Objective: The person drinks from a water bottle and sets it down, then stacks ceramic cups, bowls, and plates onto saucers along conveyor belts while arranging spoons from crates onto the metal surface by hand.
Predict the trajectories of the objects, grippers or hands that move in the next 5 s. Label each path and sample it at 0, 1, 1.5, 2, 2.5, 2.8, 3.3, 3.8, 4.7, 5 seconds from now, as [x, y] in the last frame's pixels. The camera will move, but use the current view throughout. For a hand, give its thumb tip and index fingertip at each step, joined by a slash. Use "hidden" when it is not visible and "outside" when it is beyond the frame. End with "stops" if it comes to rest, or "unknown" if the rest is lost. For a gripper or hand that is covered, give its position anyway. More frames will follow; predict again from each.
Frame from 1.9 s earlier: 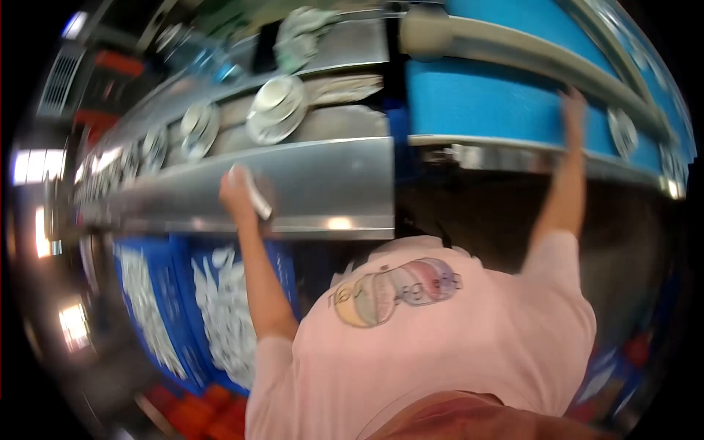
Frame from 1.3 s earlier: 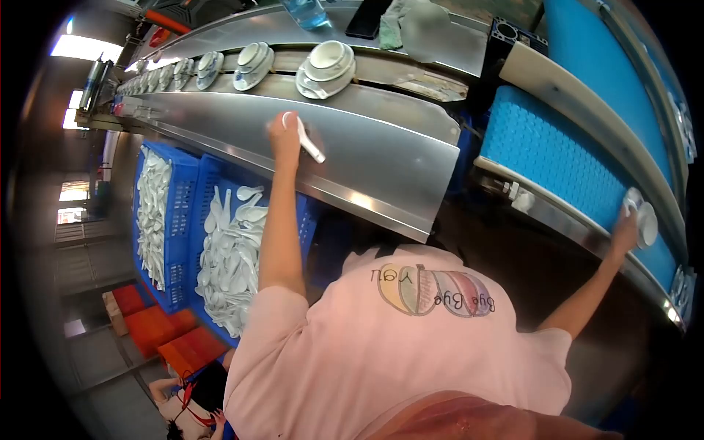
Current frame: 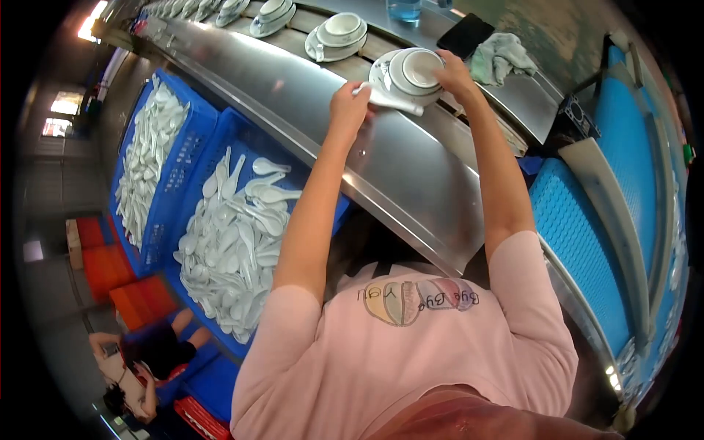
stacked ceramic dish set: [407, 77] hidden hidden hidden [357, 51] stops
white ceramic spoon: [387, 100] [299, 197] hidden hidden hidden hidden hidden hidden hidden hidden
bunch of white spoons: hidden hidden [316, 199] [288, 184] [404, 166] [423, 183] [420, 191] stops
bunch of white spoons: hidden hidden hidden hidden hidden hidden hidden hidden [269, 179] [349, 131]
left hand: [369, 89]/[369, 88] [295, 209]/[287, 192] [317, 219]/[306, 185] [288, 206]/[279, 190] [386, 168]/[393, 154] [419, 205]/[413, 164] [321, 221]/[314, 205] [270, 249]/[270, 216] [270, 209]/[258, 186] [336, 148]/[335, 129]
right hand: [434, 67]/[435, 52] [452, 237]/[452, 234] [467, 223]/[468, 219] [524, 250]/[517, 241] [574, 229]/[575, 225] stops

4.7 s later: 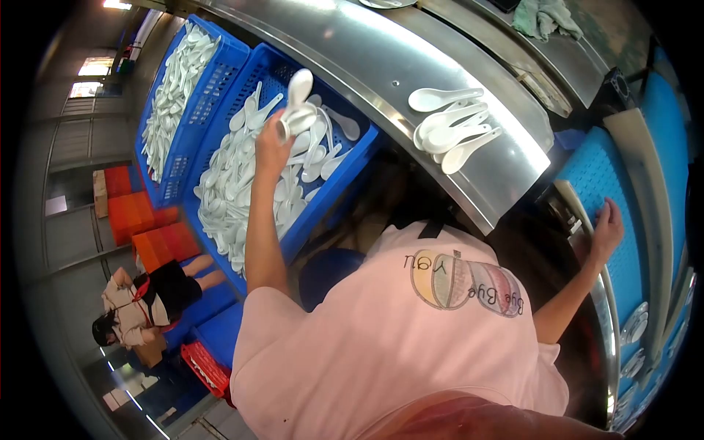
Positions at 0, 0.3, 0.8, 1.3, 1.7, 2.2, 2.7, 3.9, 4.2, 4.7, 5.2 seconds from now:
stacked ceramic dish set: [635, 323] [635, 323] [635, 323] [635, 323] [635, 323] [635, 323] [635, 323] [632, 244] [612, 179] [480, 37] [480, 30]
bunch of white spoons: [296, 108] [383, 60] [388, 81] stops
white ceramic spoon: hidden [399, 40] [472, 40] [475, 41] [367, 22] [343, 56] stops
small bunch of white spoons: hidden hidden hidden hidden hidden hidden [339, 112] [277, 74] [330, 12] [334, 38] [334, 38]
left hand: [293, 135]/[283, 110] [368, 72]/[368, 52] [369, 72]/[373, 52] [439, 36]/[440, 23] [350, 19]/[351, 19] [333, 128]/[316, 108] [343, 121]/[326, 104] [299, 73]/[286, 69] [342, 25]/[330, 10] [269, 112]/[262, 102] [235, 195]/[209, 200]
right hand: [607, 206]/[607, 199] [608, 208]/[608, 202] [608, 205]/[609, 201] [613, 206]/[613, 202] [614, 207]/[615, 202] [610, 204]/[610, 199] [613, 206]/[614, 200] [633, 250]/[640, 242] [631, 195]/[635, 186] [511, 34]/[510, 24] [626, 213]/[627, 206]

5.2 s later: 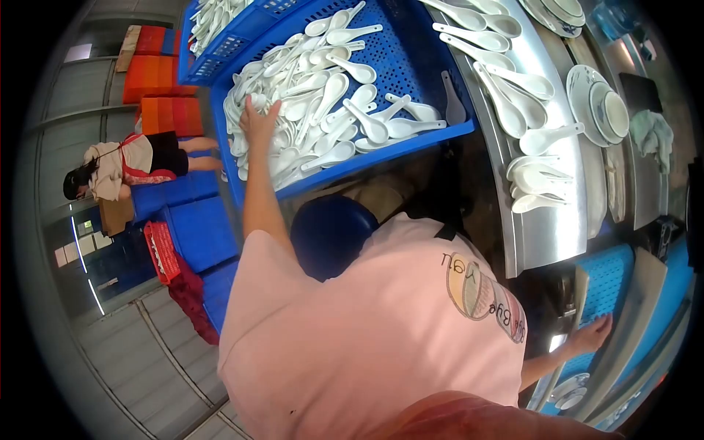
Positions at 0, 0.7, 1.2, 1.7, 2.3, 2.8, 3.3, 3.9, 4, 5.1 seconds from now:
left hand: [280, 103]/[247, 97] [241, 80]/[229, 79] [261, 74]/[255, 84] [331, 62]/[330, 59] [254, 110]/[244, 116] [323, 77]/[318, 65] [270, 141]/[260, 132] [333, 31]/[321, 27] [341, 0]/[323, 3] [389, 4]/[381, 3]
right hand: [606, 316]/[610, 311] [598, 317]/[604, 316] [598, 324]/[605, 322] [598, 325]/[603, 322] [600, 323]/[602, 321] [598, 325]/[600, 321] [599, 323]/[600, 318] [600, 323]/[603, 319] [600, 323]/[603, 319] [599, 334]/[598, 330]

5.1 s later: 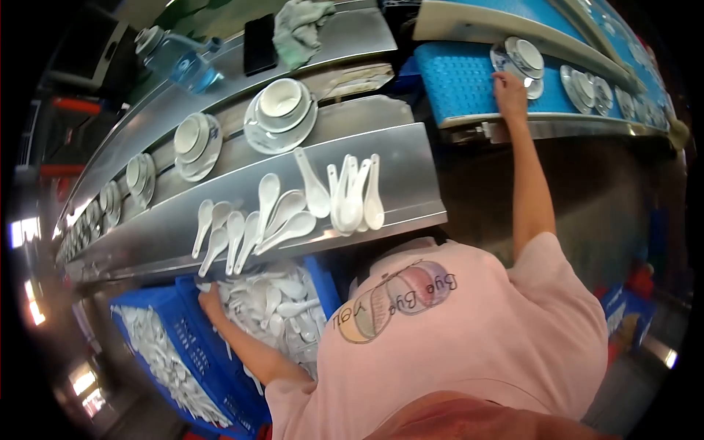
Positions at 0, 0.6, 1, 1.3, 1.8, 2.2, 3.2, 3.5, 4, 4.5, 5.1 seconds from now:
stacked ceramic dish set: [518, 66] [518, 66] [518, 66] [518, 66] [518, 66] [474, 66] [335, 98] stops
stacked ceramic dish set: [579, 88] [579, 88] [579, 88] [579, 88] [579, 88] [579, 88] [579, 88] [579, 88] [468, 80] [386, 93] [361, 89]
stacked ceramic dish set: [601, 96] [601, 96] [601, 96] [601, 96] [601, 96] [601, 96] [601, 96] [601, 96] [601, 96] [601, 96] [489, 84]
bunch of white spoons: [207, 286] [216, 288] [216, 289] [218, 299] [212, 343] [221, 345] [192, 156] [187, 153] [235, 137] stops
left hand: [214, 283]/[212, 286] [226, 297]/[216, 293] [231, 297]/[220, 293] [231, 309]/[220, 309] [219, 348]/[214, 356] [222, 340]/[220, 335] [198, 155]/[199, 156] [193, 151]/[200, 149] [241, 135]/[245, 131] [235, 140]/[239, 137] [232, 125]/[237, 127]
right hand: [498, 77]/[494, 77] [504, 81]/[507, 68] [414, 188]/[407, 177] [391, 186]/[382, 172] [462, 145]/[451, 141] [485, 47]/[486, 35] [387, 67]/[383, 62] [512, 54]/[503, 34] [476, 69]/[469, 55] [416, 73]/[405, 56] [506, 77]/[503, 63]

